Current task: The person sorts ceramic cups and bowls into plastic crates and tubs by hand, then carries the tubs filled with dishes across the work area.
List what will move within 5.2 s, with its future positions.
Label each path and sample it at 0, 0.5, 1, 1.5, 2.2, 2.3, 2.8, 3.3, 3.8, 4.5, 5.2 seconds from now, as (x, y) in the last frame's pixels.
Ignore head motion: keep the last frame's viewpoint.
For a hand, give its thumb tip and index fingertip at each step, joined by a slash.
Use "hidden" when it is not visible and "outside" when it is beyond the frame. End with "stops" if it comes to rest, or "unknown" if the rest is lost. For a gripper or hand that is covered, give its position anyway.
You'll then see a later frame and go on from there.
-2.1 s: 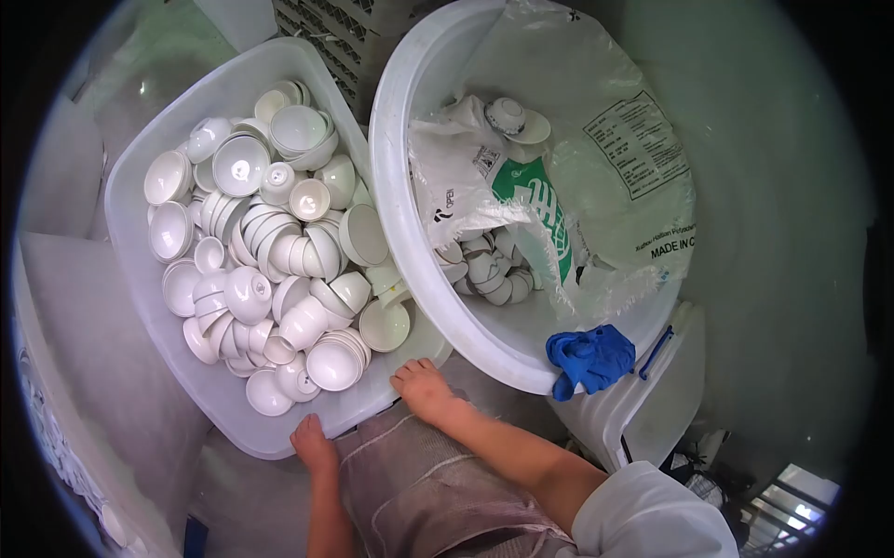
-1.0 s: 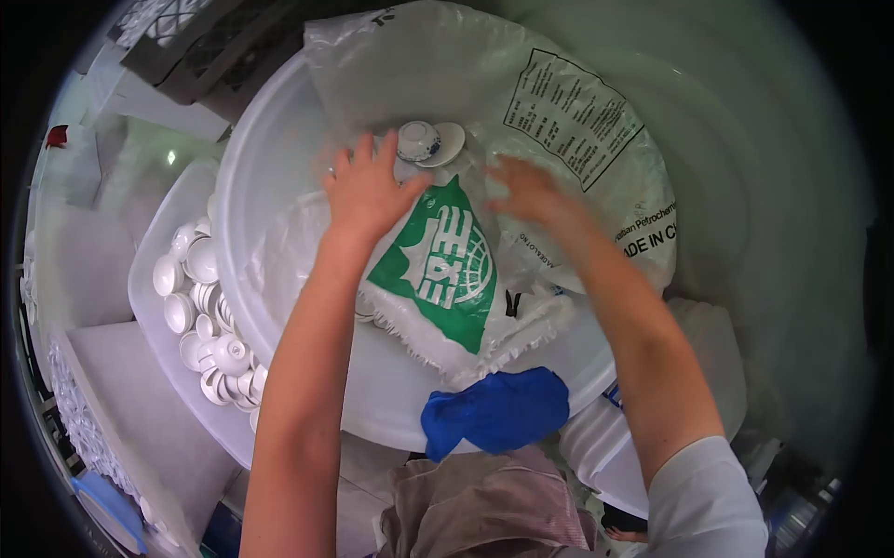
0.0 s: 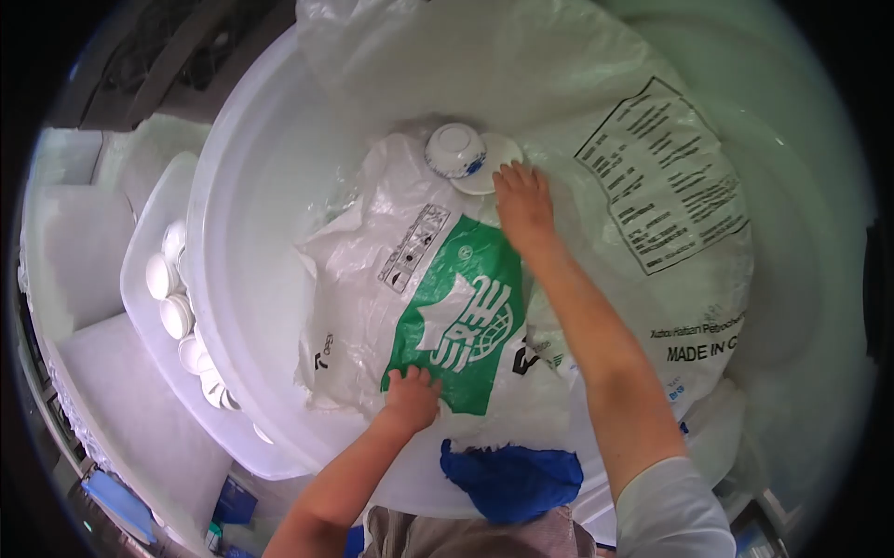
translucent rectangular tub of white bowls: (173, 307) (173, 307) (173, 307) (173, 307) (216, 446) (223, 419) (226, 374) (245, 389) (286, 473) (319, 478) (313, 466)
white plastic sack with green logo: (440, 293) (441, 294) (442, 301) (440, 302) (463, 342) (463, 342) (463, 342) (463, 342) (463, 342) hidden hidden
small white ceramic bowl: (492, 163) (466, 357) (460, 348) (460, 348) hidden hidden hidden hidden hidden hidden hidden
left hand: (434, 405)/(429, 377) (410, 342)/(401, 341) (349, 257)/(332, 255) (422, 368)/(411, 346) (332, 530)/(318, 522) (315, 510)/(297, 501) (297, 470)/(295, 465) (293, 471)/(293, 469) (325, 523)/(325, 522) stops
right hand: (505, 200)/(499, 184) (480, 334)/(475, 329) (499, 386)/(524, 355) (477, 403)/(482, 381) (338, 529)/(316, 513) (354, 494)/(332, 478) (354, 452)/(352, 450) (352, 456)/(352, 454) (381, 528)/(380, 526) (417, 491)/(427, 483) (393, 463)/(406, 452)

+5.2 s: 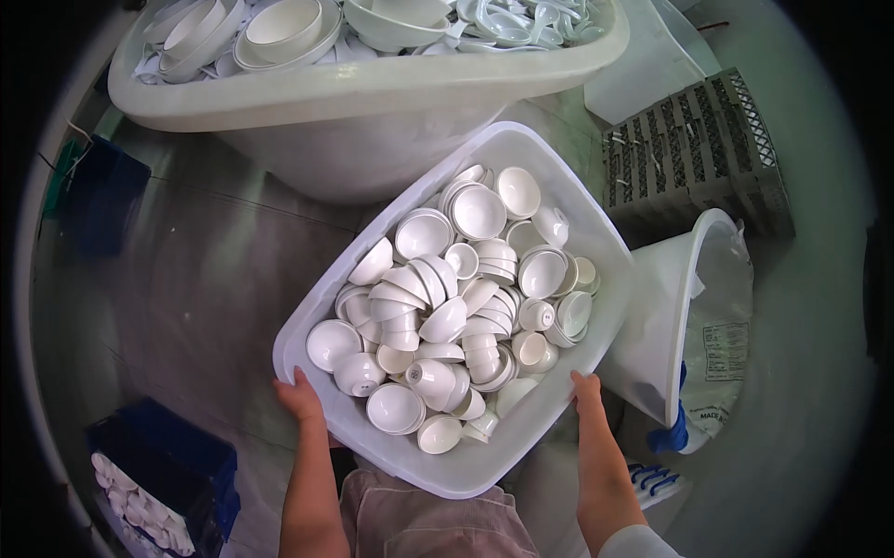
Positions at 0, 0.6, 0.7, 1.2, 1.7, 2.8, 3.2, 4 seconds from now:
translucent rectangular tub of white bowls: (454, 307) (442, 310) (435, 318) (407, 330) (397, 342) (413, 341) (406, 340) (356, 384)
left hand: (295, 368)/(275, 373) (270, 331)/(248, 332) (257, 305)/(236, 303) (243, 276)/(214, 258) (289, 446)/(257, 473) (509, 462)/(506, 461) (484, 483)/(478, 480) (401, 535)/(398, 554)
right hand: (569, 372)/(575, 374) (542, 402)/(549, 402) (517, 421)/(526, 420) (458, 462)/(461, 453) (575, 282)/(583, 273) (583, 268)/(586, 263) (583, 303)/(589, 314) (448, 324)/(448, 297)

